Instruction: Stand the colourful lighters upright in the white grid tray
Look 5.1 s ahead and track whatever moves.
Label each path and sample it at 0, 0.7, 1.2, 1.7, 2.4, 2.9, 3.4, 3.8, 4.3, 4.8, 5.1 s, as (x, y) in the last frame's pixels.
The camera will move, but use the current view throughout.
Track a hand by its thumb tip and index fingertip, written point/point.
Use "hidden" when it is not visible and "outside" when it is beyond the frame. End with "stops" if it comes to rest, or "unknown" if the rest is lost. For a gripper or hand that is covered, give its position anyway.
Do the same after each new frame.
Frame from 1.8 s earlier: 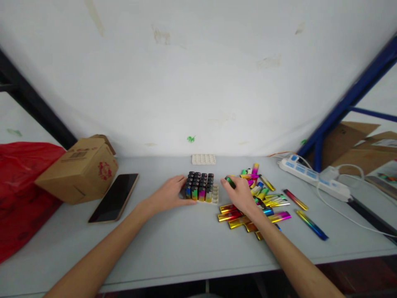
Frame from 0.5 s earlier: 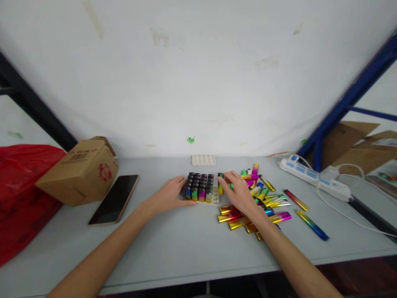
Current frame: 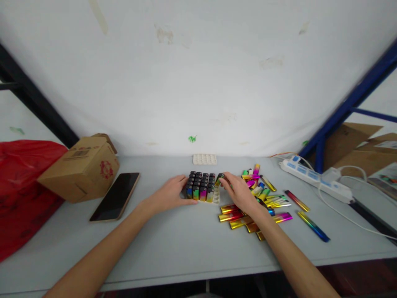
red and gold lighter: hidden hidden hidden (238, 197) (235, 182) (234, 178) (233, 183) (231, 184) (230, 182) (219, 188) (219, 187)
right hand: (219, 179)/(220, 185) (219, 182)/(217, 185) (219, 183)/(219, 188) (226, 203)/(227, 201) (221, 180)/(228, 185) (225, 173)/(230, 187) (223, 181)/(232, 190) (219, 179)/(232, 191) (220, 179)/(226, 187) (219, 180)/(224, 189) (218, 182)/(223, 190)

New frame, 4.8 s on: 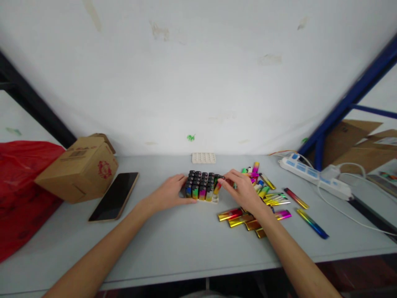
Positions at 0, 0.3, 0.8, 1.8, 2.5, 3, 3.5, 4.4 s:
green and gold lighter: hidden hidden (239, 180) (239, 172) (234, 179) (231, 183) (231, 182) (231, 179)
right hand: (218, 179)/(223, 188) (217, 181)/(222, 189) (225, 177)/(228, 183) (229, 172)/(230, 168) (220, 173)/(232, 186) (221, 180)/(232, 190) (221, 178)/(232, 189) (221, 176)/(222, 183)

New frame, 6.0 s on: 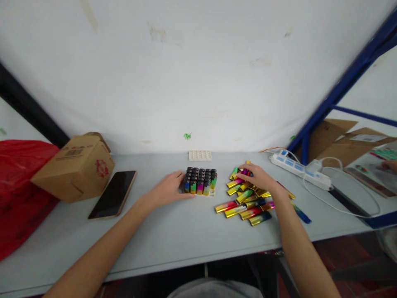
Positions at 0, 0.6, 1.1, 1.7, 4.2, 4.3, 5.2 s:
magenta and gold lighter: (246, 169) (238, 164) (228, 170) (229, 175) (213, 186) stops
red and gold lighter: (226, 206) (226, 206) (226, 206) (226, 206) (226, 207) (226, 201) (231, 172)
right hand: (238, 175)/(237, 172) (232, 163)/(235, 164) (221, 165)/(223, 176) (219, 173)/(229, 182) (219, 211)/(222, 204) (219, 206)/(222, 204) (223, 169)/(227, 180)

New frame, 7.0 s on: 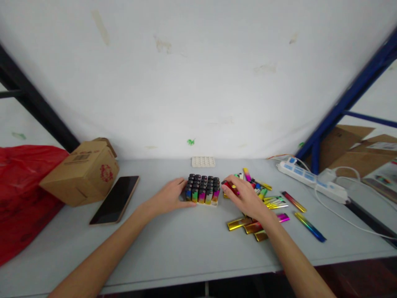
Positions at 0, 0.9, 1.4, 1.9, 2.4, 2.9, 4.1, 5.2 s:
white grid tray: hidden (203, 199) (202, 199) (202, 196) (200, 175) (203, 173) (206, 176) (206, 176)
white grid tray: (203, 162) (203, 162) (203, 162) (202, 162) (218, 165) (207, 197) (210, 197) (214, 198)
red and gold lighter: (231, 187) (217, 197) (216, 198) (218, 173) stops
silver and gold lighter: (241, 180) (241, 180) (241, 180) (241, 180) (241, 180) (241, 180) (229, 167) (227, 179)
right hand: (222, 185)/(225, 190) (215, 200)/(217, 202) (209, 201)/(227, 205) (209, 168)/(206, 164) (223, 169)/(224, 167) (216, 205)/(213, 197) (222, 162)/(225, 173) (215, 176)/(228, 187)

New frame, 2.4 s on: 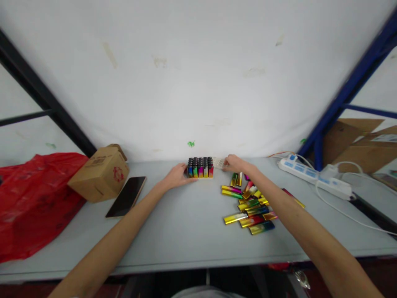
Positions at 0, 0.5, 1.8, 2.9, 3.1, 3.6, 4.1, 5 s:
white grid tray: (219, 164) (205, 193) (209, 194) (214, 195) (213, 195) (212, 195) (211, 196) (214, 195)
silver and gold lighter: (239, 179) (239, 179) (226, 165) (223, 176) (224, 178) (215, 184) (204, 185) (202, 184)
left hand: (198, 179)/(190, 173) (200, 177)/(192, 173) (204, 206)/(201, 191) (204, 208)/(202, 191) (205, 208)/(202, 191) (205, 208)/(202, 192) (205, 209)/(204, 190) (206, 209)/(200, 194)
right hand: (224, 168)/(225, 166) (215, 201)/(213, 194) (219, 161)/(223, 171) (213, 174)/(225, 184) (215, 178)/(225, 185) (208, 179)/(212, 187) (203, 185)/(205, 188) (244, 168)/(246, 168)

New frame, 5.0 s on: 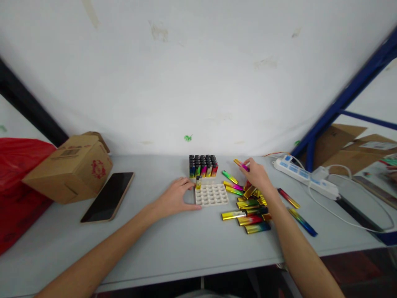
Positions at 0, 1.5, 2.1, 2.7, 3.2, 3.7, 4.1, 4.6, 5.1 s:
magenta and gold lighter: (242, 166) (219, 182) (217, 177) (201, 184) stops
silver and gold lighter: (263, 183) (263, 183) (263, 183) (263, 183) (263, 183) (257, 173) (239, 166) (223, 180) (222, 181)
right hand: (240, 167)/(243, 166) (207, 179)/(217, 188) (208, 177)/(210, 180) (199, 185)/(203, 188) (224, 172)/(225, 176) (256, 175)/(254, 175) (231, 164)/(235, 169) (212, 176)/(221, 187) (210, 178)/(222, 189)

